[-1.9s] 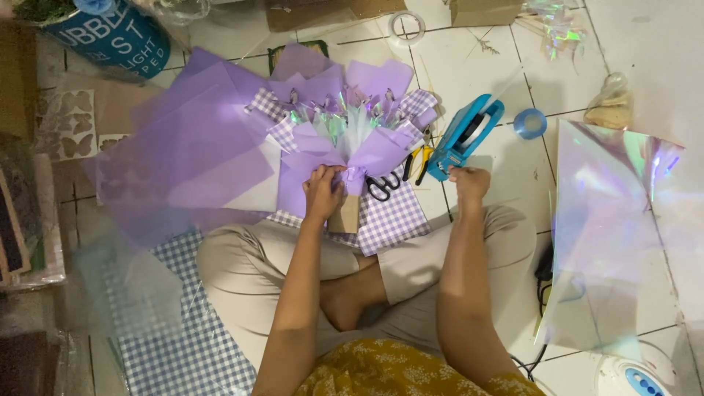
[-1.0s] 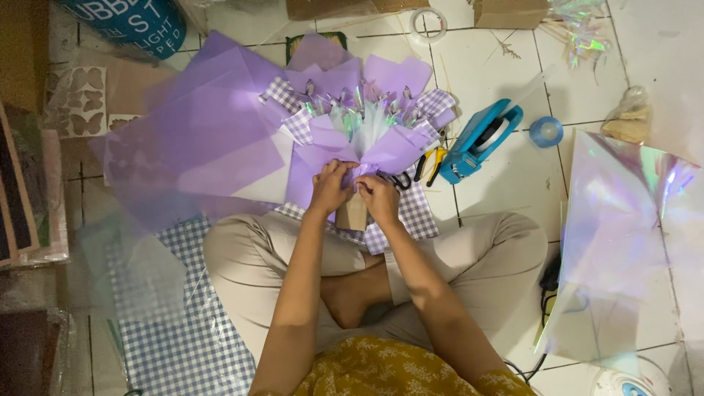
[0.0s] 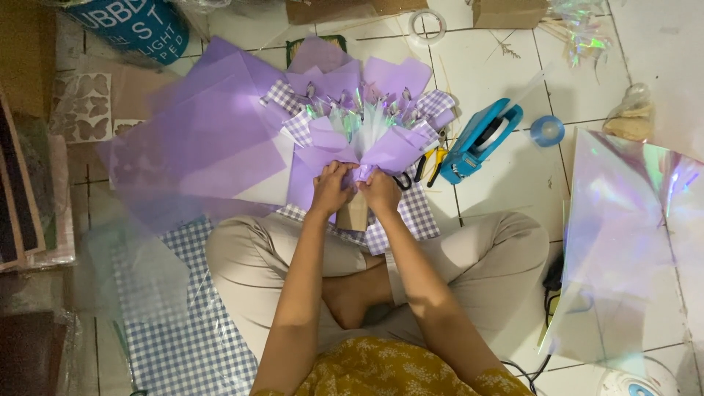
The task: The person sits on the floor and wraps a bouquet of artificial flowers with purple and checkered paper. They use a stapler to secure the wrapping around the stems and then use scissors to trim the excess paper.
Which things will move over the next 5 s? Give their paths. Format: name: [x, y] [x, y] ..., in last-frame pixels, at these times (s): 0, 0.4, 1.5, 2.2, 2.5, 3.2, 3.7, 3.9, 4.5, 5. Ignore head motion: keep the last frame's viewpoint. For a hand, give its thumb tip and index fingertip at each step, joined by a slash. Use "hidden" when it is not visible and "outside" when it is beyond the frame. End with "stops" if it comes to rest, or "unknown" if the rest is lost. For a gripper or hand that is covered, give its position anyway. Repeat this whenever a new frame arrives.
bouquet wrapped in purple and checkered paper: [360, 134] [359, 131] [364, 129] [360, 130] [359, 131] [358, 131] [356, 128] [356, 129] [356, 126] [351, 122]
left hand: [353, 187]/[356, 167] [352, 186]/[357, 164] [353, 183]/[359, 163] [352, 187]/[355, 166] [350, 189]/[353, 167] [339, 181]/[339, 167] [339, 178]/[326, 157] [331, 176]/[327, 157] [334, 171]/[336, 166] [330, 177]/[334, 173]
right hand: [359, 184]/[367, 186] [369, 199]/[379, 198] [463, 165]/[464, 167] [350, 178]/[347, 174] [352, 175]/[353, 173] [349, 183]/[342, 171] [345, 179]/[336, 155] [347, 192]/[338, 174] [338, 206]/[337, 170] [335, 219]/[338, 175]

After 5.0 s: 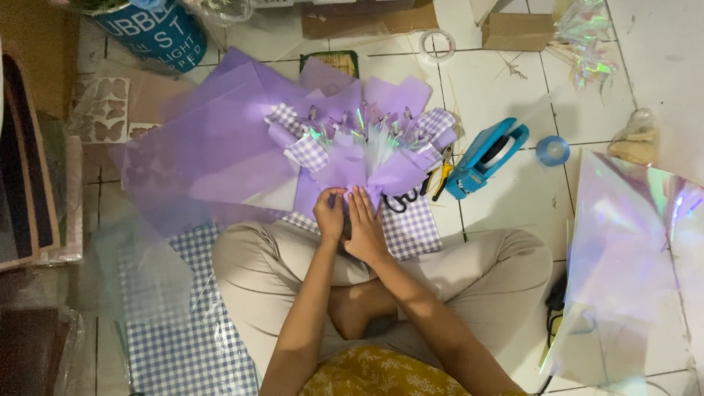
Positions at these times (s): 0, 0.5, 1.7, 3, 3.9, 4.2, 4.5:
right hand: [344, 237]/[349, 194] [349, 223]/[348, 194] stops

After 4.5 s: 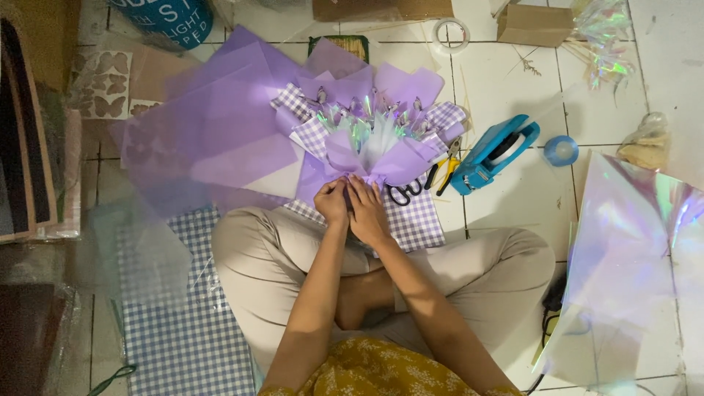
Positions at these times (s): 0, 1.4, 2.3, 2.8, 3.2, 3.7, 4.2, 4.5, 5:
bouquet wrapped in purple and checkered paper: [368, 130] [363, 132] [359, 133] [362, 133] [362, 132] [354, 131] [362, 130] stops
left hand: [344, 180]/[341, 178] [352, 183]/[341, 194] [351, 185]/[344, 194] stops
right hand: [348, 210]/[346, 182] [338, 153]/[356, 166] [327, 170]/[326, 161] [319, 178]/[330, 170] [312, 173]/[330, 167] [315, 124]/[312, 127] [327, 155]/[327, 151] [325, 153]/[328, 147] [374, 179]/[370, 180]

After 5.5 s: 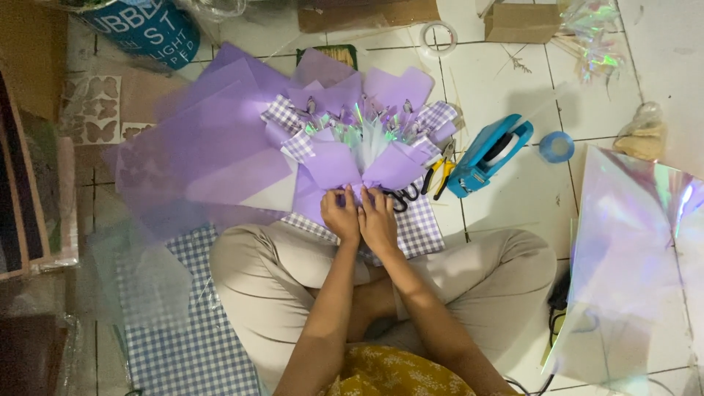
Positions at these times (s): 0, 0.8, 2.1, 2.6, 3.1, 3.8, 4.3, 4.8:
left hand: [350, 188]/[344, 196] [356, 192]/[342, 196] [359, 192]/[344, 198] stops
right hand: [360, 209]/[362, 189] [356, 180]/[356, 169] [487, 171]/[503, 171] [473, 190]/[468, 197] [460, 198]/[471, 193] [470, 193]/[471, 191] [465, 192]/[466, 198] [449, 199]/[446, 187]

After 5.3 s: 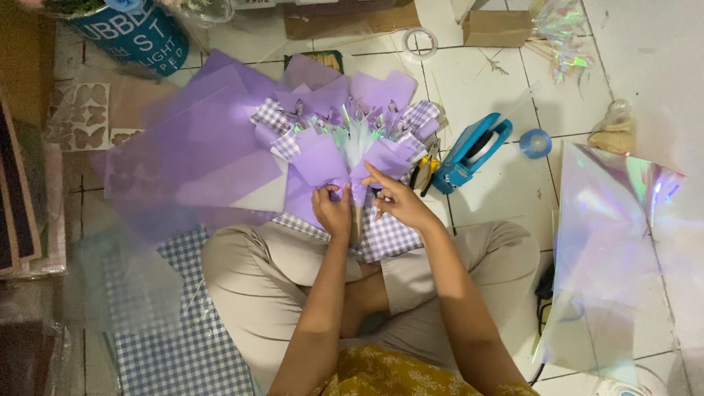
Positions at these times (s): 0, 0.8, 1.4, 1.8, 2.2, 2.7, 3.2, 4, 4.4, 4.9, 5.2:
left hand: [349, 186]/[337, 192] [348, 193]/[334, 192] [342, 197]/[330, 191] [334, 196]/[327, 192] [329, 192]/[326, 191] [328, 191]/[324, 191] [325, 190]/[321, 190] [326, 198]/[318, 196] [327, 196]/[313, 189] stops
right hand: [375, 203]/[367, 164] [340, 190]/[325, 192] [339, 189]/[319, 196] [336, 187]/[314, 196] [341, 187]/[323, 179] [351, 183]/[343, 182] [328, 191]/[321, 188] [292, 187]/[279, 177] [305, 177]/[299, 180] [310, 184]/[312, 188] [308, 182]/[311, 187]

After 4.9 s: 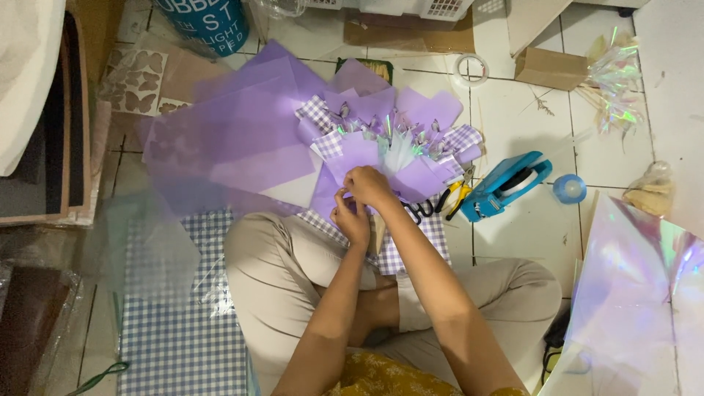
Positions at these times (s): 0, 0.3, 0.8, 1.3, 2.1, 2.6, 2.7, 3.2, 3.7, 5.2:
right hand: [346, 185]/[346, 190] [345, 183]/[346, 188] [335, 187]/[334, 186] [336, 193]/[334, 193] [370, 204]/[369, 198] [368, 215]/[367, 195] [367, 214]/[367, 194] [366, 220]/[368, 194] [365, 221]/[368, 196] [374, 223]/[383, 198]

